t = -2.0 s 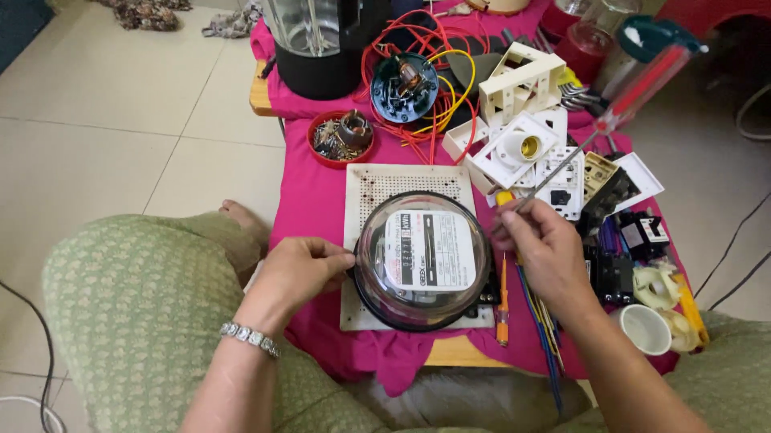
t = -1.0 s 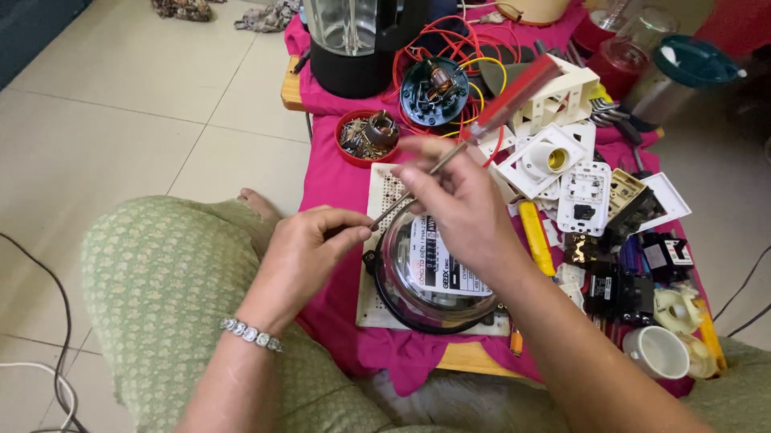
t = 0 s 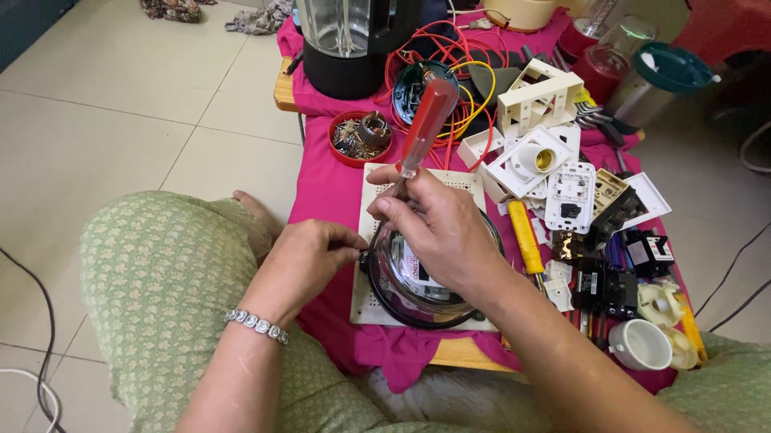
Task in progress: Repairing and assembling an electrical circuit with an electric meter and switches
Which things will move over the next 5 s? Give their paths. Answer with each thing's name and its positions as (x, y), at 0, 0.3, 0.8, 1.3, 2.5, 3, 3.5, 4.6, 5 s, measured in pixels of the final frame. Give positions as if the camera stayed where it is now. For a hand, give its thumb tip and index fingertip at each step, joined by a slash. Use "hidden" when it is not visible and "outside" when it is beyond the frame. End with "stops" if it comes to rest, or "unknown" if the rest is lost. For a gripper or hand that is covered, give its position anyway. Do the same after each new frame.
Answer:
red-handled screwdriver: (407, 168) (410, 173) (394, 175) (399, 144) (360, 139) (349, 148) (369, 156) (350, 164) (354, 162)
left hand: (355, 257)/(363, 251) (358, 262)/(362, 253) (361, 256)/(367, 249) (362, 256)/(360, 250) (355, 257)/(356, 247) (354, 257)/(351, 250) (357, 257)/(359, 247) (358, 255)/(361, 249) (360, 255)/(367, 236)
right hand: (386, 202)/(372, 176) (387, 203)/(376, 178) (372, 214)/(364, 199) (348, 148)/(330, 95) (307, 158)/(346, 142) (346, 171)/(308, 132) (351, 186)/(345, 143) (368, 183)/(346, 133) (350, 183)/(348, 163)

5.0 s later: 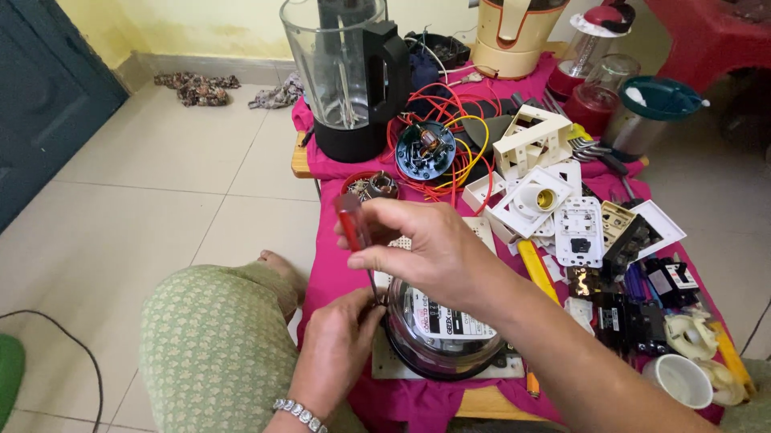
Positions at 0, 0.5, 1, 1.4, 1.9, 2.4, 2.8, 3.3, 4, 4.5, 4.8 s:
red-handled screwdriver: (359, 244) (368, 225) (360, 215) (368, 251) (366, 232) (374, 243) (381, 252) (384, 248) (385, 224) (387, 229) (388, 216)
left hand: (377, 316)/(382, 297) (378, 304)/(377, 301) (386, 273)/(367, 239) (391, 252)/(392, 262) (395, 256)/(398, 258) (412, 263)/(406, 265) (401, 263)/(395, 238) (412, 256)/(405, 275) (409, 256)/(410, 267) (412, 258)/(410, 238) (416, 259)/(408, 233)
right hand: (357, 263)/(353, 245) (355, 246)/(322, 177) (325, 224)/(319, 210) (302, 190)/(303, 235) (313, 187)/(313, 169) (358, 144)/(353, 210) (310, 211)/(323, 261) (318, 212)/(291, 187) (328, 180)/(320, 198) (334, 200)/(316, 236) (331, 211)/(322, 188)

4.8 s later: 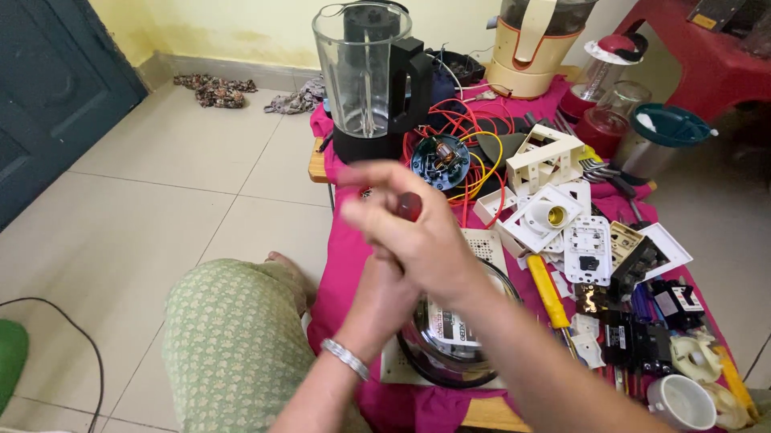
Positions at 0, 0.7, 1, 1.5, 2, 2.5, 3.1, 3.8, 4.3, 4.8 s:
red-handled screwdriver: (406, 219) (403, 223) (413, 208) (411, 230) (411, 203) (415, 245) (410, 245) (387, 234) (390, 250) (412, 234)
left hand: (428, 262)/(420, 238) (431, 274)/(434, 267) (424, 270)/(428, 261) (425, 271)/(426, 275) (423, 267)/(417, 265) (442, 264)/(433, 287) (380, 285)/(383, 288) (390, 320)/(391, 311) stops
right hand: (359, 208)/(349, 187) (348, 229)/(332, 153) (372, 167)/(354, 174) (372, 170)/(359, 212) (375, 162)/(359, 192) (398, 161)/(392, 235) (396, 160)/(408, 189) (346, 169)/(318, 197) (342, 224)/(341, 131) (398, 160)/(375, 196)

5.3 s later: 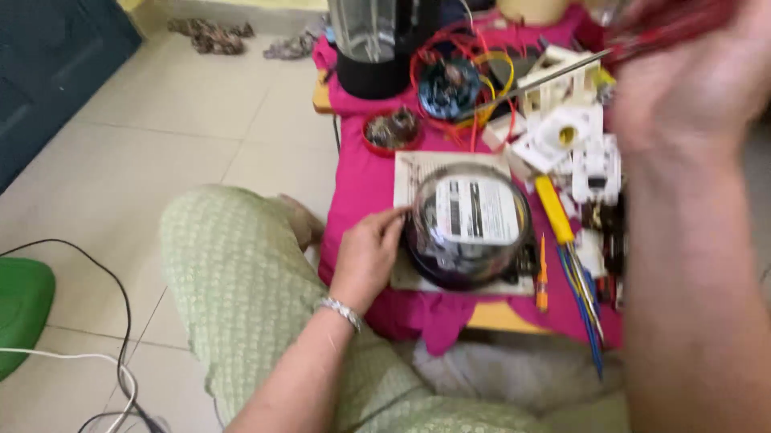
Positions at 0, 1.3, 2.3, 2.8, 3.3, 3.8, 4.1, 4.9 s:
red-handled screwdriver: (602, 55) hidden (559, 250) (559, 250) (555, 245) (571, 242) (608, 229) (578, 244)
electric meter with glass dome: (467, 224) (475, 233) (437, 217) (420, 209) (422, 208) (428, 210) (427, 210) (416, 211)
white perforated mounting board: (458, 221) (471, 233) (464, 231) (457, 227) (459, 224) (459, 224) (459, 224) (451, 225)
left hand: (398, 225)/(404, 211) (452, 210)/(418, 188) (392, 143)/(420, 150) (344, 131)/(391, 142) (356, 196)/(375, 194) (376, 194)/(372, 191) (382, 194)/(369, 191) (395, 205)/(354, 195)
right hand: outside (526, 177)/(504, 194) (481, 205)/(490, 202) (433, 214)/(474, 203) (550, 250)/(556, 233) (570, 248)/(568, 235) (595, 240)/(604, 222) (497, 209)/(515, 200)

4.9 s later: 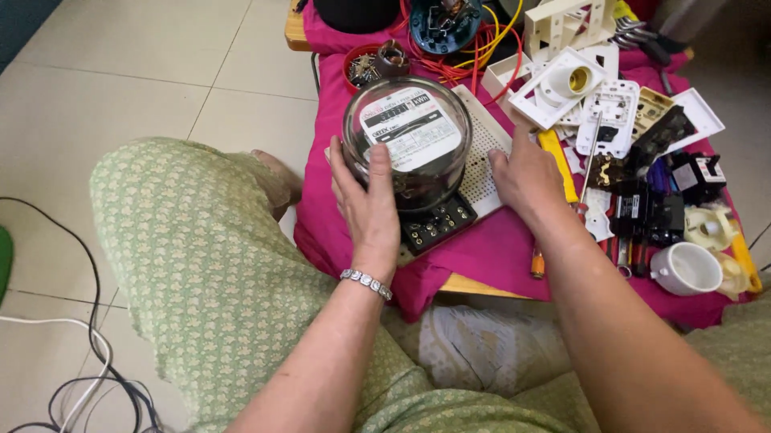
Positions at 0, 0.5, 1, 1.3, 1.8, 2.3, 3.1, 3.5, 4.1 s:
electric meter with glass dome: (406, 150) (404, 133) (403, 118) (394, 121) stops
white perforated mounting board: (443, 172) (438, 166) (438, 164) (431, 170) (438, 164) (426, 164) (425, 166) (428, 164) (440, 158)
left hand: (381, 143)/(334, 136) (382, 112)/(336, 98) (371, 83)/(356, 71) (267, 110)/(276, 115) (339, 148)/(341, 148) (327, 152)/(335, 144) (335, 157)/(329, 135) (333, 150)/(339, 134) (332, 178)/(333, 167)
right hand: (493, 155)/(511, 145) (478, 175)/(506, 156) (478, 195)/(504, 172) (483, 204)/(511, 176) (485, 165)/(518, 146) (384, 162)/(440, 63) (386, 192)/(462, 103) (413, 181)/(469, 106) (451, 194)/(447, 181)

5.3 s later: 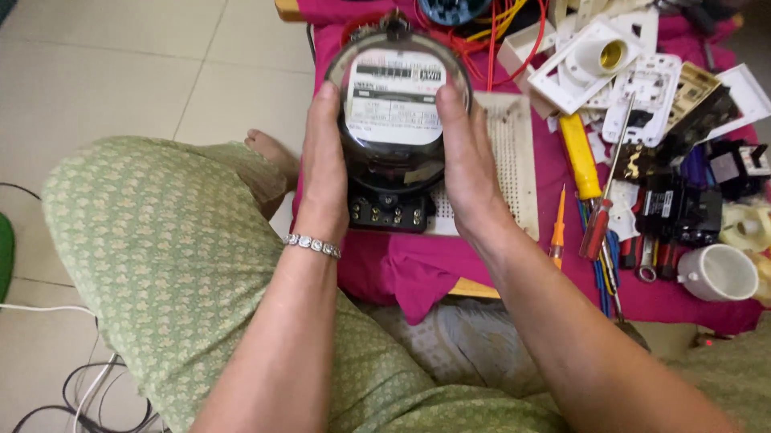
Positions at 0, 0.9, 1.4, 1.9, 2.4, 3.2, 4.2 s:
electric meter with glass dome: (393, 120) (394, 129) (428, 124) (429, 118) (437, 121) (399, 130) (413, 136)
left hand: (335, 80)/(337, 75) (320, 114)/(352, 92) (307, 109)/(351, 79) (339, 141)/(329, 136) (342, 132)/(380, 141) (319, 145)/(340, 145) (333, 119)/(354, 144)
right hand: (442, 89)/(452, 78) (439, 121)/(434, 84) (509, 103)/(474, 89) (501, 80)/(464, 84) (520, 78)/(484, 78) (454, 95)/(445, 93) (467, 98)/(469, 97)

